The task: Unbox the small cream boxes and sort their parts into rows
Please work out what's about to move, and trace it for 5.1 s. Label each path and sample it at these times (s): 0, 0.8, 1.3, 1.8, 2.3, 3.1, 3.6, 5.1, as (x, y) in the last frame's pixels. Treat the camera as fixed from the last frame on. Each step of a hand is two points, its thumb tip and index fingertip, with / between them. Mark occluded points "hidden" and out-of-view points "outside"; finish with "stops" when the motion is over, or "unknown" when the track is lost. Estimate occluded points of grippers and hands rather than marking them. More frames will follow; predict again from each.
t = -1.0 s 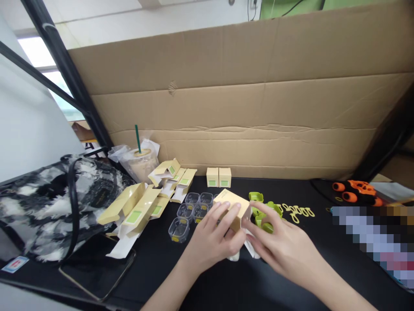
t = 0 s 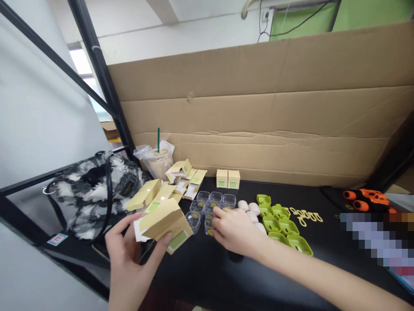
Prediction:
small cream box: (166, 225) (237, 191) (251, 203) (248, 207) (256, 218) (194, 171) (197, 173) (212, 182)
green plastic holder: hidden hidden hidden hidden hidden (297, 231) (295, 232) (261, 233)
left hand: (166, 230)/(138, 218) (238, 191)/(232, 188) (253, 204)/(244, 201) (242, 199)/(245, 199) (255, 216)/(235, 190) (194, 179)/(200, 178) (195, 188)/(193, 185) (270, 247)/(252, 225)
right hand: (216, 228)/(221, 232) (267, 218)/(247, 214) (281, 230)/(266, 225) (284, 235)/(268, 237) (285, 237)/(275, 239) (282, 226)/(276, 223) (283, 231)/(272, 228) (270, 245)/(258, 227)

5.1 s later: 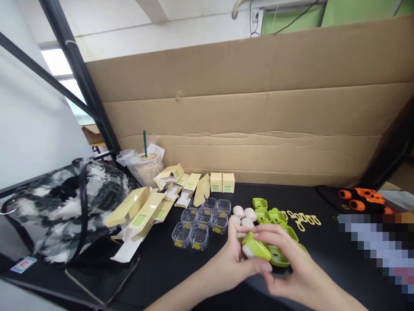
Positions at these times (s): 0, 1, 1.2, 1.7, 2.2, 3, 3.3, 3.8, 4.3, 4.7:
green plastic holder: (258, 247) (289, 216) (287, 219) (282, 220) (265, 231) (265, 222) (264, 223) (271, 229) (269, 237) (268, 236)
pale pink egg-shaped piece: (248, 251) (243, 192) (245, 199) (245, 200) stops
small yellow loop: hidden hidden hidden hidden (251, 220) hidden hidden (258, 223) (258, 233) (285, 231)
left hand: (268, 266)/(248, 236) (247, 202)/(243, 188) (250, 199)/(245, 195) (255, 192)/(249, 193) (261, 225)/(242, 222) (263, 230)/(247, 211) (270, 237)/(255, 208) (265, 231)/(259, 217) (264, 231)/(263, 234) (279, 260)/(268, 223)
right hand: (268, 260)/(254, 241) (287, 225)/(289, 203) (284, 227)/(286, 206) (276, 228)/(283, 205) (269, 241)/(264, 219) (275, 231)/(275, 225) (271, 232)/(265, 227) (272, 232)/(266, 227) (268, 238)/(266, 239) (270, 241)/(271, 245)

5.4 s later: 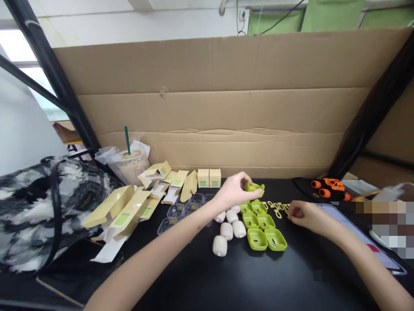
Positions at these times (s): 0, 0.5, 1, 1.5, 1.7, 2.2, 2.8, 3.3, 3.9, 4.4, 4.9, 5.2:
small cream box: (215, 178) (215, 178) (215, 178) (215, 178) (214, 178) (228, 217) (224, 206) (230, 209) (223, 202) (224, 203) (226, 203) (229, 213)
green plastic holder: (254, 187) (254, 191) (256, 198) hidden hidden hidden (254, 197) stops
green plastic holder: hidden hidden hidden hidden hidden hidden hidden hidden (234, 219) (259, 201) (248, 216) (253, 218)
small yellow loop: hidden hidden hidden hidden hidden hidden hidden hidden (243, 229) (273, 197) hidden hidden
left hand: (261, 193)/(252, 186) (258, 194)/(255, 190) (258, 193)/(254, 188) (229, 220)/(233, 218) (221, 208)/(225, 202) (232, 228)/(234, 200) (219, 218)/(221, 192) (231, 225)/(228, 218) (222, 218)/(224, 219) (222, 216)/(222, 214) (227, 224)/(229, 223) (226, 222)/(227, 215)
right hand: (288, 217)/(291, 217) (288, 217)/(283, 219) (270, 188)/(265, 188) unknown

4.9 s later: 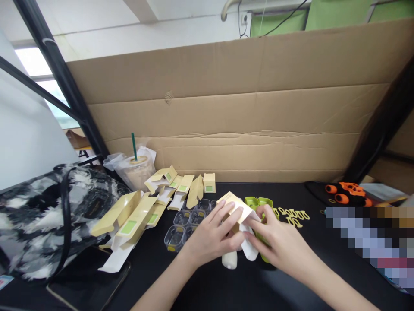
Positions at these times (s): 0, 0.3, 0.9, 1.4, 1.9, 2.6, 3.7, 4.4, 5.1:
small cream box: (237, 213) (242, 225) (186, 183) (183, 185) (193, 185) (241, 204) (247, 211) (183, 182) (182, 183)
green plastic holder: (260, 225) (266, 228) (245, 236) (241, 235) (237, 234) hidden hidden (282, 237) (265, 227)
clear plastic cap with yellow sticker: hidden (239, 227) (223, 225) (208, 243) (207, 238) stops
left hand: (237, 233)/(239, 233) (237, 232)/(238, 225) (191, 194)/(175, 186) (193, 195)/(171, 191) (195, 191)/(177, 184) (237, 206)/(230, 203) (248, 250)/(256, 221) (173, 197)/(178, 187) (260, 230)/(255, 224)
right hand: (249, 231)/(241, 219) (256, 232)/(249, 227) (237, 231)/(235, 234) (213, 247)/(214, 249) (228, 229)/(218, 223) (269, 231)/(255, 224) (275, 233)/(263, 229) (272, 230)/(264, 226) (264, 224)/(256, 212)

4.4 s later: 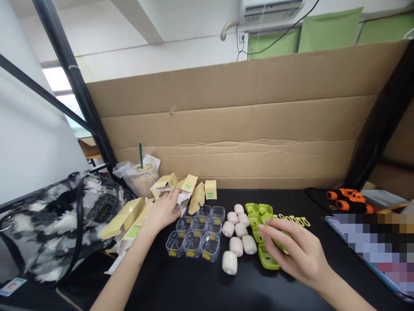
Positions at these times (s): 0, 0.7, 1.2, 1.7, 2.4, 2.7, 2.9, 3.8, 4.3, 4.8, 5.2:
green plastic holder: (278, 240) (261, 229) (251, 236) (245, 231) (248, 230) (277, 204) (270, 212) (244, 235) (242, 240) (259, 225) (245, 196)
pale pink egg-shaped piece: hidden (250, 232) (244, 240) (244, 241) (243, 240) (250, 264) stops
small yellow loop: hidden hidden hidden hidden hidden (285, 224) (280, 226) (257, 232) (249, 232) (242, 232) (248, 240)
left hand: (176, 203)/(180, 193) (257, 233)/(253, 229) (259, 256)/(243, 233) (258, 251)/(246, 235) (253, 254)/(239, 228) (253, 279)/(253, 255) (254, 278)/(253, 262) (251, 237)/(248, 237) (254, 243)/(249, 244) (246, 237)/(238, 237) (252, 243)/(242, 243)
right hand: (269, 234)/(260, 230) (261, 228)/(254, 217) (258, 249)/(249, 235) (253, 251)/(245, 239) (258, 248)/(254, 232) (279, 212)/(286, 200) (273, 220)/(279, 206) (259, 239)/(252, 229) (256, 243)/(255, 248) (259, 235)/(253, 212) (245, 192)/(243, 189)

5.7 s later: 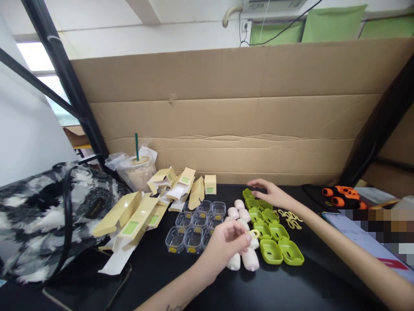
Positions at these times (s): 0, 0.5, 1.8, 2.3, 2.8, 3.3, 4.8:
small cream box: (210, 185) (210, 185) (214, 185) (247, 211) (239, 215) (243, 213) (215, 192)
small yellow loop: (254, 233) (299, 213) hidden hidden hidden hidden hidden
left hand: (258, 236)/(247, 238) (264, 243)/(259, 240) (240, 228)/(245, 221) (244, 222)/(247, 199) (230, 221)/(236, 202) (238, 232)/(249, 230) (211, 189)/(204, 185)
right hand: (249, 193)/(246, 189) (300, 216)/(299, 217) (213, 182)/(213, 175) (250, 218)/(248, 200) (260, 238)/(255, 231) (254, 225)/(249, 218) (227, 189)/(224, 182)

